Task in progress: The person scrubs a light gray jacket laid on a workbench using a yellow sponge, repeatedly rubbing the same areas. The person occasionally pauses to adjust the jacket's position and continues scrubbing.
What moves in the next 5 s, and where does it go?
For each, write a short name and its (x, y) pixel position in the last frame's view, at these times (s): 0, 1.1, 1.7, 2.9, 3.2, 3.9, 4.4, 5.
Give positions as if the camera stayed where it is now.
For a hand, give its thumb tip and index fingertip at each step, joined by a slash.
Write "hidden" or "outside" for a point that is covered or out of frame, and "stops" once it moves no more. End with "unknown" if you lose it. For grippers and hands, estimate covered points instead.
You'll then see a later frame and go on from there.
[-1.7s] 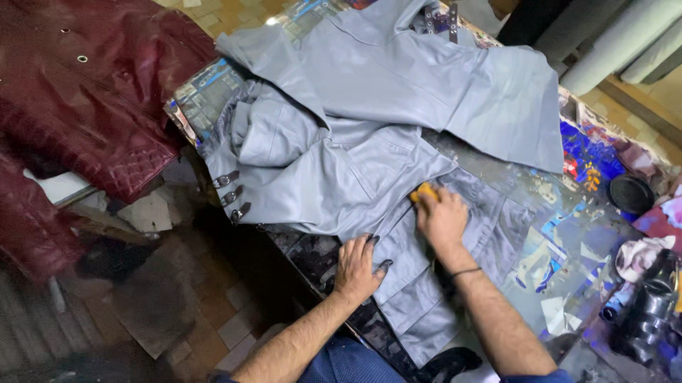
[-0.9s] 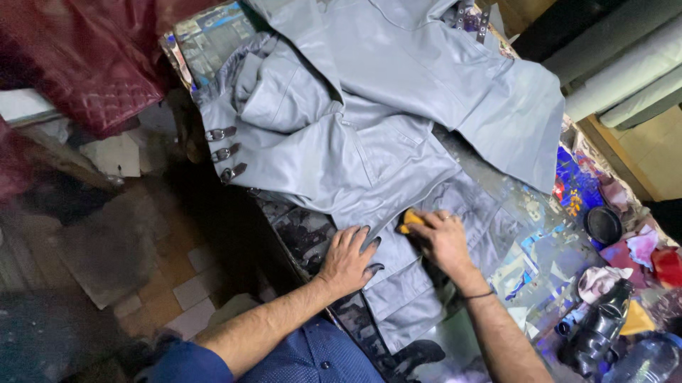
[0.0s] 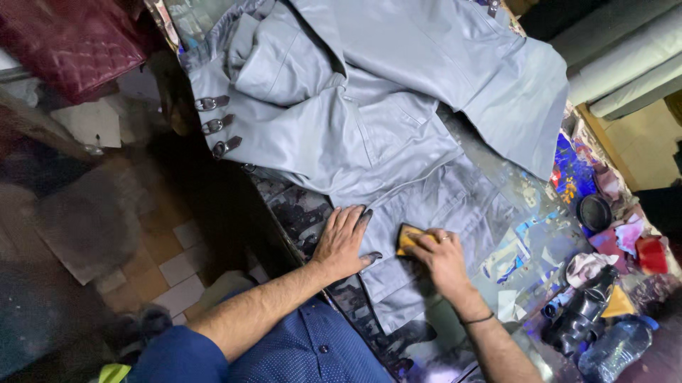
yellow sponge with blackened face: (409, 239) (394, 217) (423, 204) (407, 228) (388, 199) (351, 225) (360, 242) (353, 229)
left hand: (374, 260)/(367, 212) (370, 258)/(363, 212) (369, 255)/(364, 213) (346, 242)/(354, 212) (340, 230)/(339, 183) (324, 229)/(337, 184) (339, 235)/(355, 197) (336, 216)/(355, 186)
right hand: (429, 246)/(418, 232) (416, 233)/(408, 215) (422, 227)/(418, 211) (399, 249)/(397, 229) (377, 218)/(377, 204) (362, 247)/(354, 220) (359, 257)/(352, 242) (352, 248)/(349, 228)

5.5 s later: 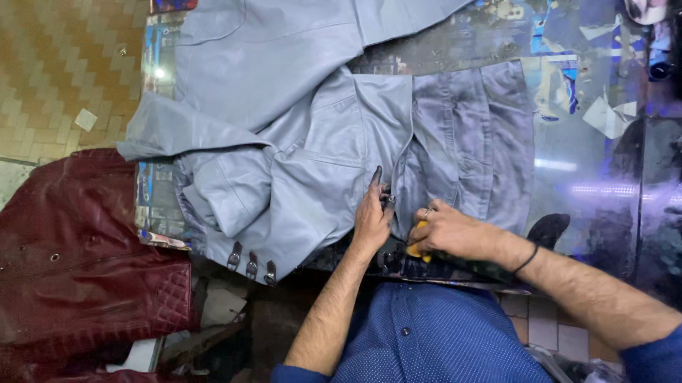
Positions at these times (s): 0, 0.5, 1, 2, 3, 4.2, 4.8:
yellow sponge with blackened face: (419, 240) (437, 220) (431, 230) (463, 172) outside outside outside
light gray leather jacket: (318, 117) (319, 119) (321, 117) (319, 113) (318, 111) (324, 132) (326, 138)
left hand: (392, 203)/(376, 168) (397, 217)/(396, 187) (400, 230)/(398, 205) (406, 237)/(397, 208) (396, 235)/(393, 206) (364, 250)/(381, 226) (389, 185)/(374, 158)
right hand: (424, 247)/(409, 247) (450, 233)/(434, 230) (456, 238)/(439, 226) (470, 200)/(454, 190) outside (556, 165)/(588, 136) (414, 187)/(416, 143)

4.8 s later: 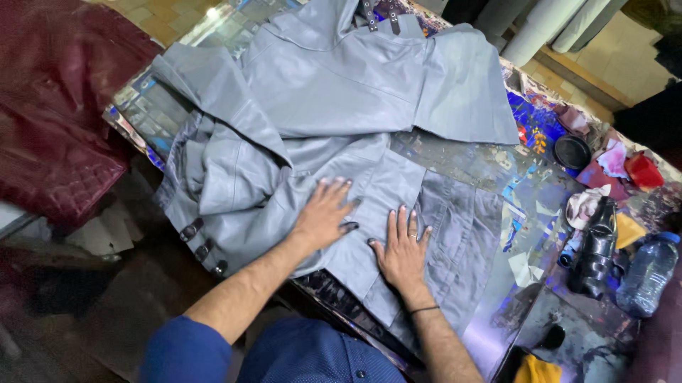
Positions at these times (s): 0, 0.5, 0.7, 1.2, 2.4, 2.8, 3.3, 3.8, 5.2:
yellow sponge with blackened face: (533, 368) (533, 368) (533, 368) outside (477, 171) (467, 191) (471, 191) (430, 228) (395, 282)
left hand: (354, 228)/(358, 199) (387, 220)/(400, 194) (386, 226)/(400, 202) (437, 234)/(431, 198) (413, 204)/(411, 195) (411, 238)/(398, 197) (413, 254)/(405, 209) (393, 269)/(382, 225) (377, 312)/(370, 273)
right hand: (369, 243)/(392, 212) (371, 264)/(392, 234) (458, 311)/(483, 297) outside/(557, 381) (449, 193)/(447, 181) (447, 210)/(447, 194) (449, 214)/(446, 200) (429, 249)/(420, 233) (409, 300)/(398, 285)

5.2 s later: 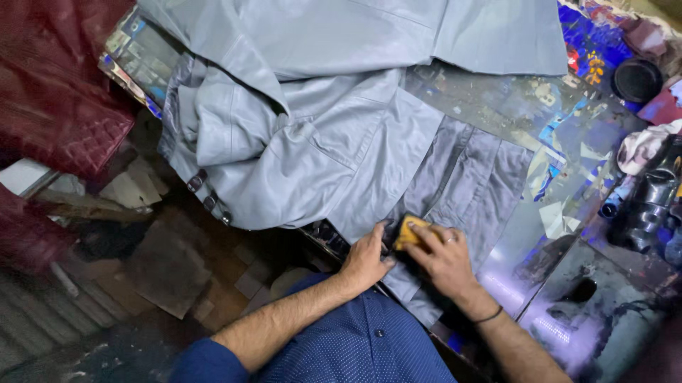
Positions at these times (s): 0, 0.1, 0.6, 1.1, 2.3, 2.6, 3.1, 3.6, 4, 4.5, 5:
yellow sponge with blackened face: (408, 232) (450, 209) (424, 232) (385, 286) (396, 267) (507, 278) (589, 313) (542, 352) (541, 349) (492, 300) (456, 279)
left hand: (393, 261)/(386, 223) (393, 260)/(392, 231) (390, 268)/(398, 233) (381, 233)/(401, 229) (377, 229)/(387, 213) (348, 255)/(361, 234) (343, 244)/(353, 225) (345, 239)/(357, 223) (346, 225)/(354, 200) (356, 202)/(372, 178) (341, 202)/(355, 179)
right hand: (426, 250)/(414, 235) (439, 240)/(434, 222) (427, 258)/(421, 239) (400, 309)/(383, 290) (394, 296)/(383, 271) (493, 296)/(502, 283) (576, 322)/(590, 318) (538, 367)/(539, 356) (538, 359)/(547, 344) (505, 310)/(512, 299) (472, 292)/(477, 282)

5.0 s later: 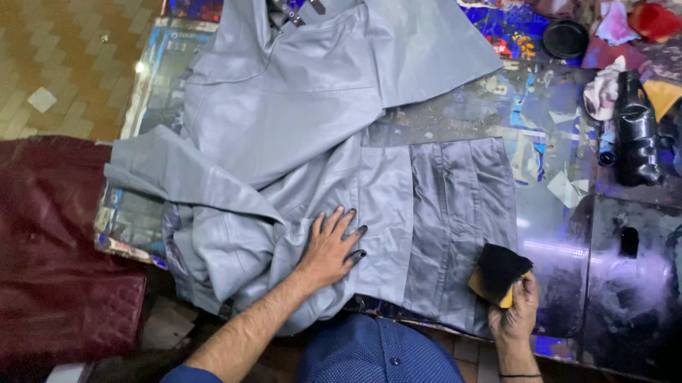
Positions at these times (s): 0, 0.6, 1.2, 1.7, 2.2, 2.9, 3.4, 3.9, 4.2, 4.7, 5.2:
yellow sponge with blackened face: (498, 274) (506, 282) (492, 286) (485, 286) (483, 283) (504, 284) (468, 249) (408, 166) (411, 169) (396, 219) (405, 221)
light gray leather jacket: (314, 176) (324, 177) (321, 173) (324, 162) (329, 160) (352, 130) (321, 171) (321, 169) (320, 172) (316, 163) (320, 168)
left hand: (359, 256)/(362, 230) (428, 225)/(415, 182) (376, 207)/(379, 181) (377, 223)/(367, 177) (372, 224)/(380, 195) (407, 210)/(407, 166) (378, 201)/(374, 174) (372, 206)/(360, 167) (366, 192)/(372, 170) (343, 156)/(359, 148) (352, 156)/(352, 151)
right hand: (519, 280)/(519, 268) (526, 289)/(527, 276) (512, 293)/(513, 280) (503, 294)/(506, 280) (501, 289)/(507, 275) (527, 290)/(525, 274) (478, 250)/(486, 231) (408, 186)/(399, 173) (407, 187)/(408, 175) (403, 223)/(410, 211) (416, 226)/(424, 213)

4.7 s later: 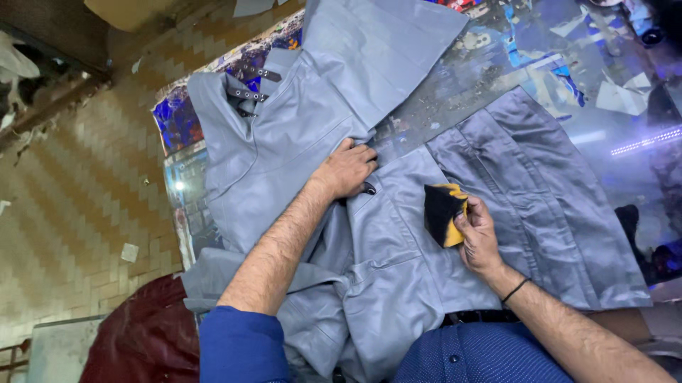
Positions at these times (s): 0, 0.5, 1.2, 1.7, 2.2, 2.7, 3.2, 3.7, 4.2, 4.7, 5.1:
yellow sponge with blackened face: (444, 214) (454, 211) (466, 125) (428, 163) (404, 170) (432, 177) (405, 174) (408, 165) (411, 193) (438, 154) (418, 126)
light gray leather jacket: (341, 202) (348, 203) (347, 216) (347, 216) (343, 217) (352, 214) (356, 220) (355, 219) (354, 217) (350, 212) (352, 211)
left hand: (362, 182)/(372, 167) (370, 176)/(368, 171) (427, 217)/(397, 185) (433, 214)/(382, 184) (433, 217)/(378, 186) (429, 206)/(387, 175) (435, 209)/(383, 179) (436, 208)/(383, 179) (437, 220)/(390, 195) (434, 216)/(390, 191) (462, 233)/(420, 211)
right hand: (454, 214)/(453, 198) (468, 211)/(470, 194) (490, 119)/(483, 110) (441, 176)/(425, 172) (426, 180)/(402, 181) (451, 187)/(436, 184) (427, 180)/(411, 180) (421, 171)/(410, 170) (432, 195)/(414, 195) (457, 160)/(443, 162) (436, 133)/(424, 132)

